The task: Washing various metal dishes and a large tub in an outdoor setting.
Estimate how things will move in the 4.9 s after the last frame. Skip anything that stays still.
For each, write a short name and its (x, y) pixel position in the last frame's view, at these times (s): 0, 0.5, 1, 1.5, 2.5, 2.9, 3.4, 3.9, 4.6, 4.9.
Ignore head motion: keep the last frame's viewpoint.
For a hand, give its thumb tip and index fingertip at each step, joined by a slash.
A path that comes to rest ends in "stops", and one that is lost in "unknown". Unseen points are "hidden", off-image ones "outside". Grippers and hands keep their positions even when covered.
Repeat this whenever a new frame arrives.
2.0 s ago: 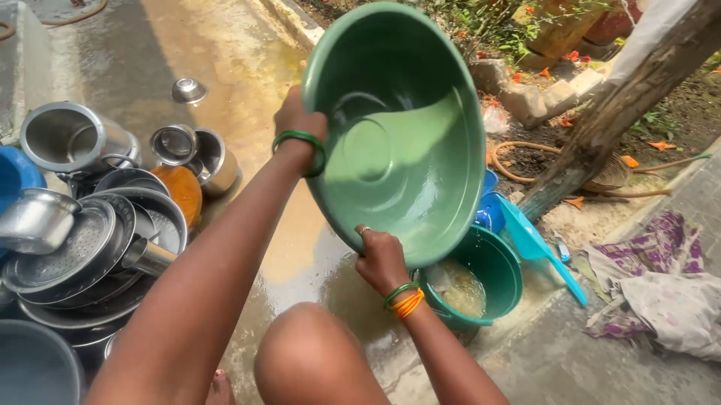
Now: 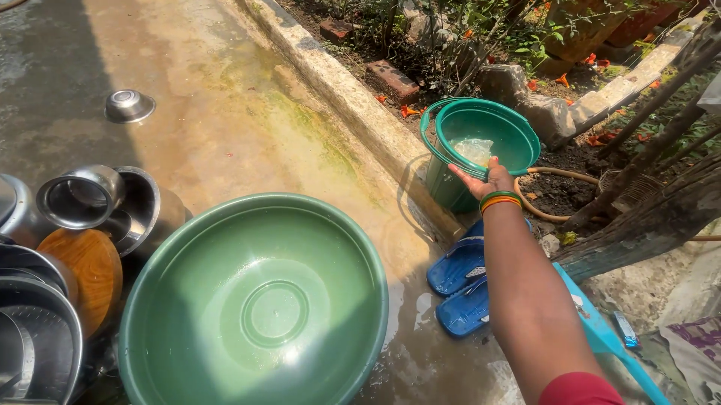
large green plastic tub: (257, 306) (293, 312) (270, 325) (260, 326) stops
green plastic bucket: (479, 152) (444, 194) stops
right hand: (492, 157)/(479, 159) (393, 281)/(401, 275) (380, 311)/(399, 310) (468, 215)/(491, 183) (437, 207)/(453, 182) (195, 345)/(183, 321) outside outside outside (191, 333)/(185, 324)

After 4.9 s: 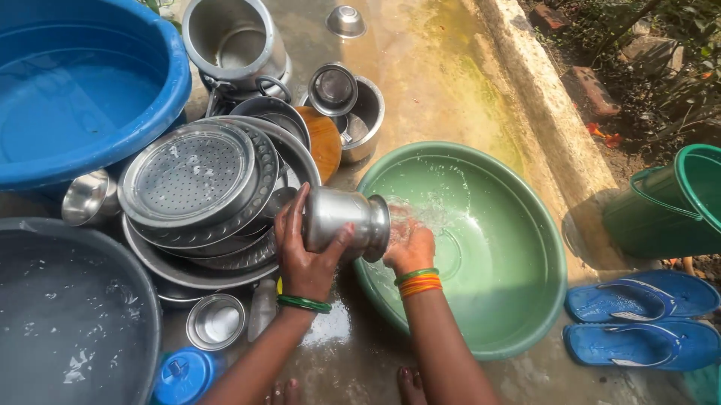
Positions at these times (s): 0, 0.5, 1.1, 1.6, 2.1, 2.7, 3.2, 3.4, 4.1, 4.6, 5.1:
large green plastic tub: (462, 250) (462, 250) (469, 246) (522, 208) (550, 258) (537, 233) (522, 154) (543, 186) (461, 276) (475, 289) (491, 261)
round steel water pot: (344, 224) (31, 322) hidden hidden hidden hidden hidden hidden (15, 378) stops
stack of steel plates and pans: (220, 202) (220, 202) (220, 202) (220, 202) (220, 202) (220, 202) (220, 202) (220, 202) (220, 202) (220, 202) (243, 191)
left hand: (342, 226)/(303, 190) outside/(45, 326) (378, 239)/(358, 212) (457, 193)/(445, 171) (461, 230)/(455, 207) (404, 236)/(404, 237) (447, 208)/(435, 186) (424, 226)/(416, 215) (292, 287)/(278, 277) (232, 273)/(237, 282) (213, 234)/(166, 246)
right hand: (411, 217)/(401, 209) (351, 210)/(347, 201) (540, 301)/(571, 282) (581, 276)/(579, 266) (625, 323)/(628, 307) (651, 261)/(661, 237) (704, 246)/outside (693, 269)/outside (566, 336)/(578, 314) (597, 313)/(608, 289) (378, 187)/(381, 163)

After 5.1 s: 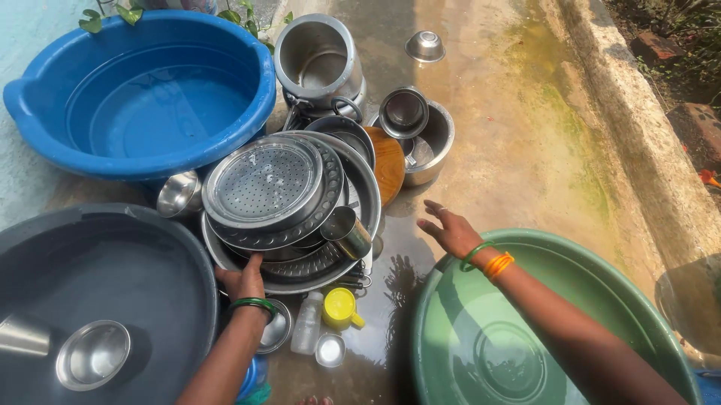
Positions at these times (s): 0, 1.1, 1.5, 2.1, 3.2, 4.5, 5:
perforated steel plate: (264, 181) (291, 164) (324, 149) (294, 200) (284, 202) (382, 177) (382, 177)
stack of steel plates and pans: (293, 211) (349, 185) (393, 179) (458, 163) (524, 143) stops
round wooden board: (386, 163) (440, 155) (491, 162) (564, 180) (539, 187) stops
yellow plastic mug: (341, 308) (341, 308) (341, 308) (341, 308) (341, 308) (341, 308) (379, 247)
clear baby bottle: (306, 323) (306, 323) (306, 323) (306, 323) (306, 323) (306, 323) (339, 269)
steel cup: (274, 326) (274, 326) (274, 326) (274, 326) (274, 326) (274, 326) (304, 235)
steel saucepan: hidden (262, 232) (312, 215) (377, 193) (374, 188) (440, 181) (440, 181)
left hand: (258, 250)/(217, 254) (274, 210)/(281, 206) (323, 196)/(322, 205) (429, 183)/(406, 182) (299, 240)/(271, 222) (293, 321)/(274, 265) (300, 256)/(321, 216)
right hand: (424, 224)/(431, 200) (441, 188)/(444, 186) (491, 198)/(492, 201) (554, 216)/(543, 218) (337, 234)/(338, 221) (336, 290)/(322, 239) (354, 266)/(336, 249)

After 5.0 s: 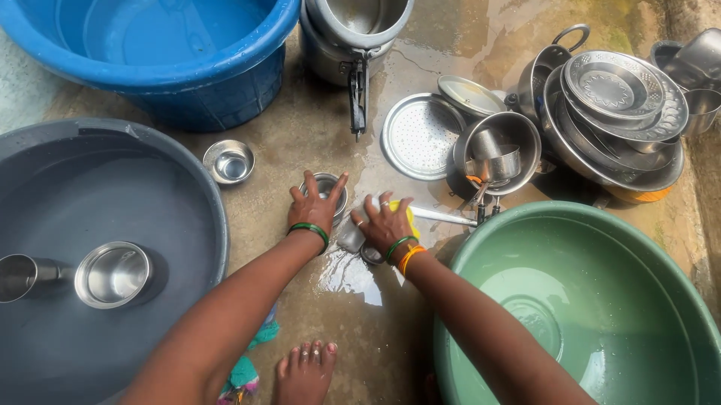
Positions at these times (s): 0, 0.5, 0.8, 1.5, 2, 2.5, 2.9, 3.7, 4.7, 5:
yellow plastic mug: (402, 219) (447, 225) (474, 228) stops
clear baby bottle: (353, 232) (406, 222) (439, 216) stops
small steel bowl: (229, 162) (229, 162) (229, 162) (286, 183) (420, 153) (413, 156) stops
steel cup: (323, 194) (420, 190) (409, 191) (420, 197) (517, 179) (527, 203) (549, 218) stops
aluminium pressure cooker: (358, 17) (358, 17) (358, 17) (358, 17) (358, 17) (358, 17) outside outside (497, 101) (497, 101)
wide aluminium pressure cooker: (344, 58) (344, 58) (344, 58) (344, 58) (344, 58) (344, 58) (344, 56) (435, 54) (486, 101) (486, 101)
left hand: (315, 214)/(344, 174) (411, 231)/(414, 164) (266, 312)/(275, 246) (304, 200)/(307, 194) (418, 175)/(424, 170) (422, 130)/(417, 97) (367, 104)/(356, 107) (434, 103)/(423, 103) (472, 161)/(460, 164) (371, 188)/(352, 188)
right hand: (371, 233)/(355, 212) (454, 233)/(443, 209) (349, 263)/(342, 244) (373, 214)/(378, 203) (508, 196)/(537, 153) (522, 215)/(556, 173) (439, 153)/(451, 140) (437, 85)/(476, 30) (450, 153)/(462, 154) (461, 225)/(469, 222)

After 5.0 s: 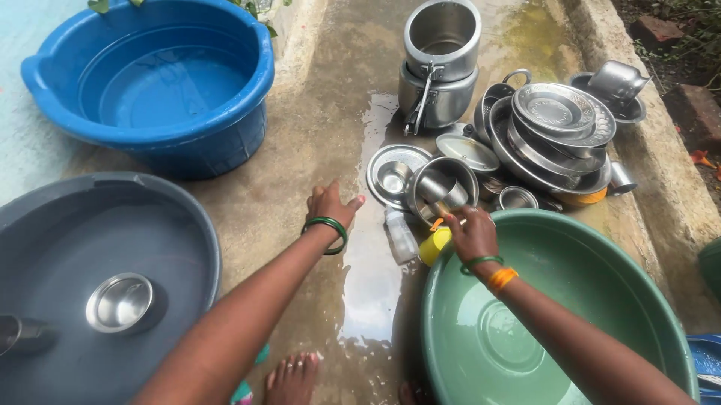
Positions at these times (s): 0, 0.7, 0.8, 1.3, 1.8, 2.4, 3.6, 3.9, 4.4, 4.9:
large green plastic tub: (552, 315) (575, 313) (553, 304) (382, 319) (410, 341) (439, 336) stops
blue plastic jar: (230, 344) (230, 344) (230, 344) (230, 344) (230, 344) (230, 344) (406, 283) (413, 281) (462, 296) (475, 305)
blue jar lid: (226, 342) (226, 342) (226, 342) (226, 342) (226, 342) (226, 342) (392, 275) (356, 281) (331, 299) (333, 306)
left hand: (362, 197)/(346, 202) (406, 265)/(398, 273) (403, 252)/(397, 264) (222, 266)/(237, 276) (279, 335)/(257, 286) (351, 341)/(354, 291) (401, 277)/(374, 269) (352, 249)/(362, 286) (328, 267)/(343, 295) (334, 275)/(345, 303)
right hand: (443, 215)/(450, 213) (584, 334)/(629, 257) (592, 358)/(635, 259) outside outside (440, 333)/(437, 334) (404, 340)/(391, 264) (427, 323)/(431, 260) (486, 332)/(479, 274) (493, 348)/(495, 288)

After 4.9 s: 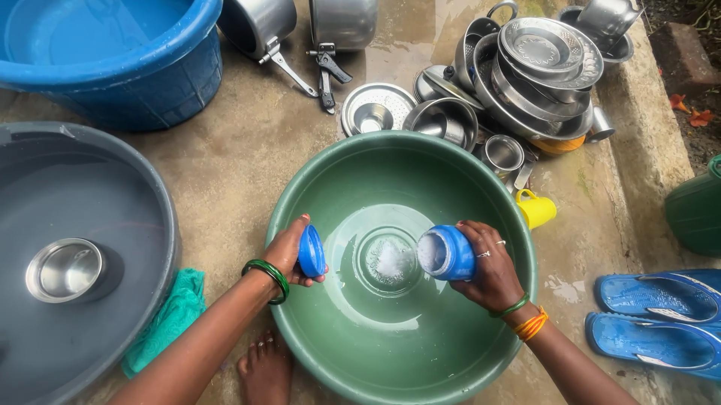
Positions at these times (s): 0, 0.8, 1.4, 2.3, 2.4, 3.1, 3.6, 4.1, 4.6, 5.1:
round steel water pot: (66, 271) (66, 271) (66, 271) (66, 271) (66, 271) (66, 271) (66, 271) (66, 271) (107, 294) (153, 245)
blue plastic jar: (447, 252) (464, 241) (422, 251) (387, 249) (381, 246) (295, 247) outside outside stops
blue jar lid: (312, 252) (318, 250) (386, 223) (372, 225) (366, 219) (265, 214) outside outside outside outside
left hand: (306, 216)/(318, 244) (315, 211)/(322, 239) (392, 222)/(383, 203) (382, 235)/(376, 186) (378, 240)/(377, 186) (295, 209)/(273, 191) outside outside (121, 309)/(123, 292) (148, 294)/(153, 289)
right hand: (454, 284)/(458, 228) (460, 273)/(472, 217) (407, 287)/(435, 224) (387, 285)/(386, 217) (380, 284)/(377, 217) (314, 273)/(299, 218) (125, 403)/(90, 359) outside (148, 348)/(133, 340) (313, 239)/(303, 230)

